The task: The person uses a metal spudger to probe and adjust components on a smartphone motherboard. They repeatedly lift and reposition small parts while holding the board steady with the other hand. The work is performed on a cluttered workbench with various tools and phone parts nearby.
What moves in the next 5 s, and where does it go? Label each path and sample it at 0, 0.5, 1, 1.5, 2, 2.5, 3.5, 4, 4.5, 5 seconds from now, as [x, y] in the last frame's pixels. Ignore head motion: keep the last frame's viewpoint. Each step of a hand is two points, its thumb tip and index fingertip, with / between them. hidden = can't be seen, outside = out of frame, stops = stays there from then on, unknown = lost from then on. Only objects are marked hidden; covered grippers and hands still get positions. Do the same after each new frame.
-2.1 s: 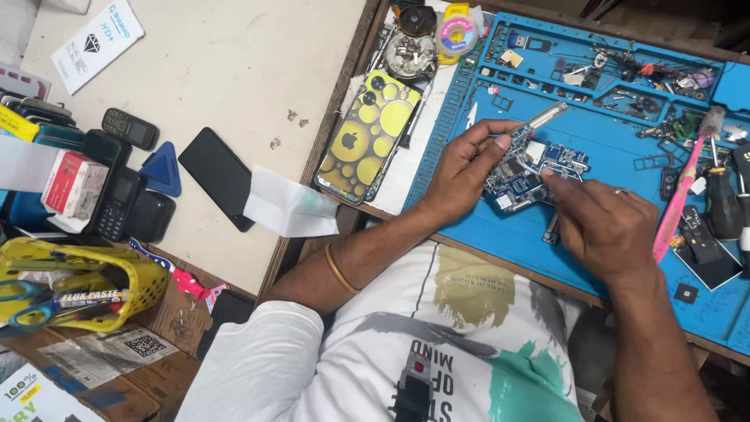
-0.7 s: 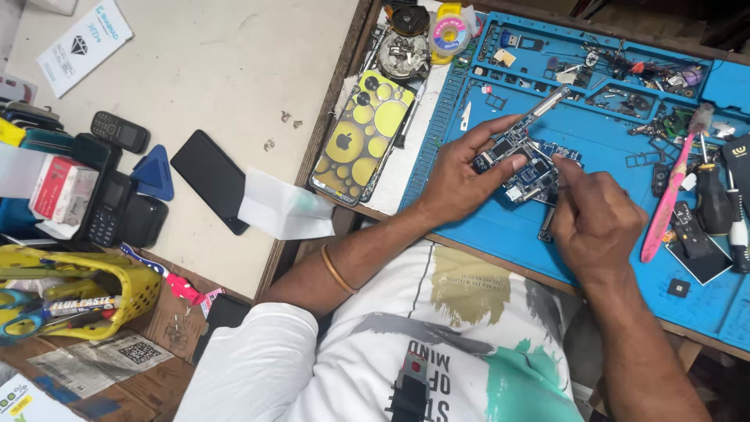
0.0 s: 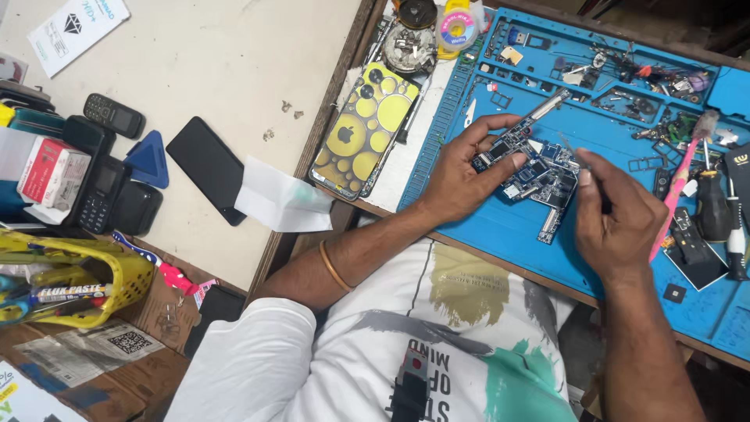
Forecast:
metal spudger: [572, 150] [550, 164] [554, 165] [550, 164] [542, 166] [550, 164] [553, 164] [547, 158] stops
left hand: [521, 160]/[521, 122] [523, 165]/[527, 124] [528, 169]/[532, 126] [529, 173]/[536, 130] [531, 175]/[538, 131] [526, 172]/[531, 135] [526, 178]/[537, 146] [528, 170]/[534, 135] stops
right hand: [586, 172]/[587, 157] [566, 181]/[563, 166] [572, 185]/[568, 168] [564, 186]/[562, 166] [559, 191]/[555, 170] [571, 185]/[566, 172] [587, 186]/[570, 169] [562, 188]/[562, 168] stops

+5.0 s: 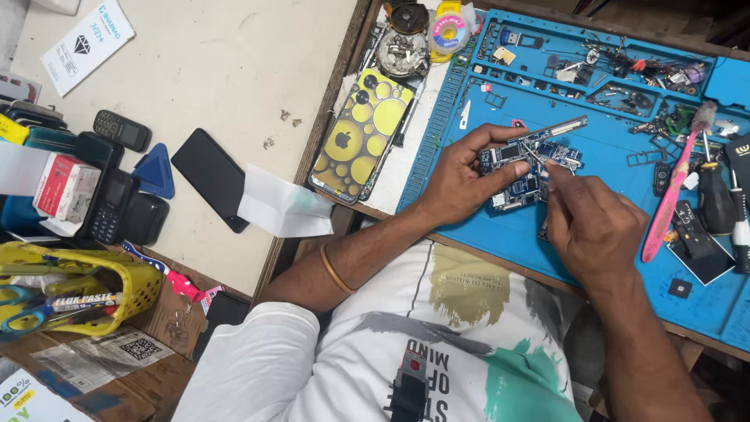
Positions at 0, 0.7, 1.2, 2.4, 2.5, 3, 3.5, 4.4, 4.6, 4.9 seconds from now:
blue smartphone motherboard: [512, 173] [513, 172] [514, 164] [541, 145] [543, 147] [556, 143] [558, 140] [536, 144] stops
metal spudger: [537, 157] [533, 156] [548, 158] [581, 142] [585, 141] [595, 142] [597, 139] [575, 187] [570, 197] [564, 210]
left hand: [522, 171]/[525, 136] [524, 170]/[524, 139] [522, 166]/[521, 128] [486, 123]/[488, 139] [490, 125]/[488, 143] [489, 129]/[503, 117] [504, 140]/[496, 157] [515, 155]/[519, 119] stops
right hand: [552, 187]/[550, 163] [555, 189]/[544, 161] [561, 173]/[558, 154] [575, 165]/[573, 158] [581, 163]/[578, 157] [588, 161]/[586, 154] [593, 160]/[589, 152] [556, 174]/[551, 163] stops

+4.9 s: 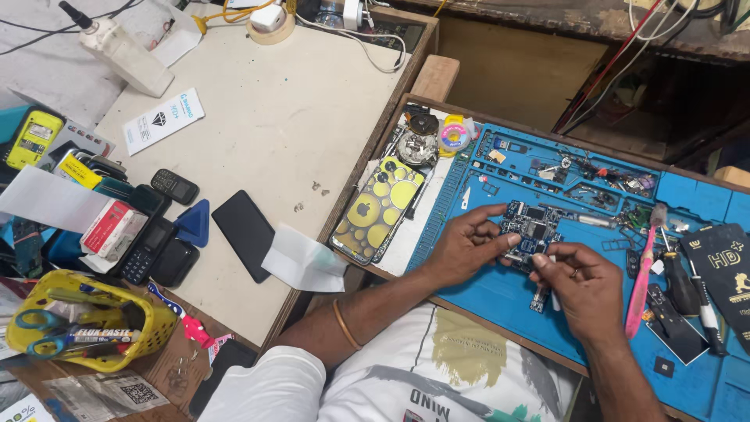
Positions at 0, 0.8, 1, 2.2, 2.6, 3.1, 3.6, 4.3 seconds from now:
blue smartphone motherboard: [529, 234] [523, 229] [526, 228] [542, 234] [529, 248] [527, 250] [549, 242] [512, 261]
metal spudger: [554, 293] [556, 260] [557, 258] [567, 289] [562, 301] [559, 301] hidden hidden
left hand: [512, 242]/[514, 210] [505, 238]/[500, 204] [509, 238]/[505, 202] [519, 256]/[518, 267] [520, 277]/[511, 298] [520, 280]/[499, 304] [517, 253]/[511, 263] [498, 226]/[527, 233]
right hand: [542, 262]/[543, 252] [551, 259]/[547, 247] [550, 257]/[548, 246] [559, 255]/[553, 248] [550, 267]/[542, 261] [548, 269]/[541, 265] [556, 263]/[567, 262] [543, 277]/[538, 270]

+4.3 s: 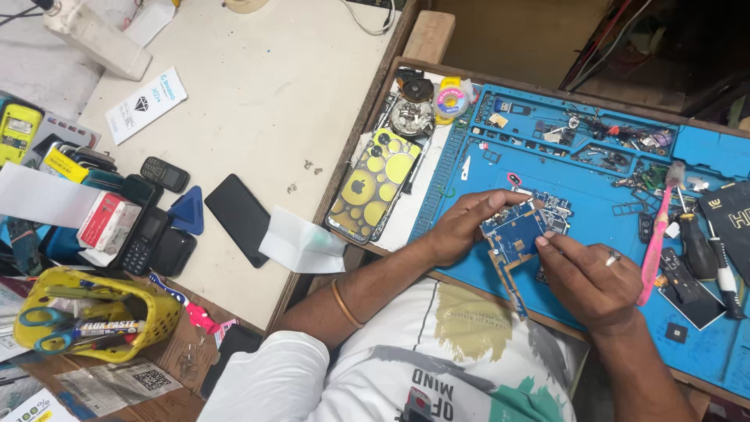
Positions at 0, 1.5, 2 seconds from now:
blue smartphone motherboard: [516, 232] [550, 212] [543, 203]
metal spudger: hidden [582, 265] [579, 293]
left hand: [500, 196]/[531, 201] [511, 226]/[520, 227] [512, 216]/[517, 220]
right hand: [549, 247]/[543, 240] [561, 237]/[556, 221] [559, 228]/[551, 215]

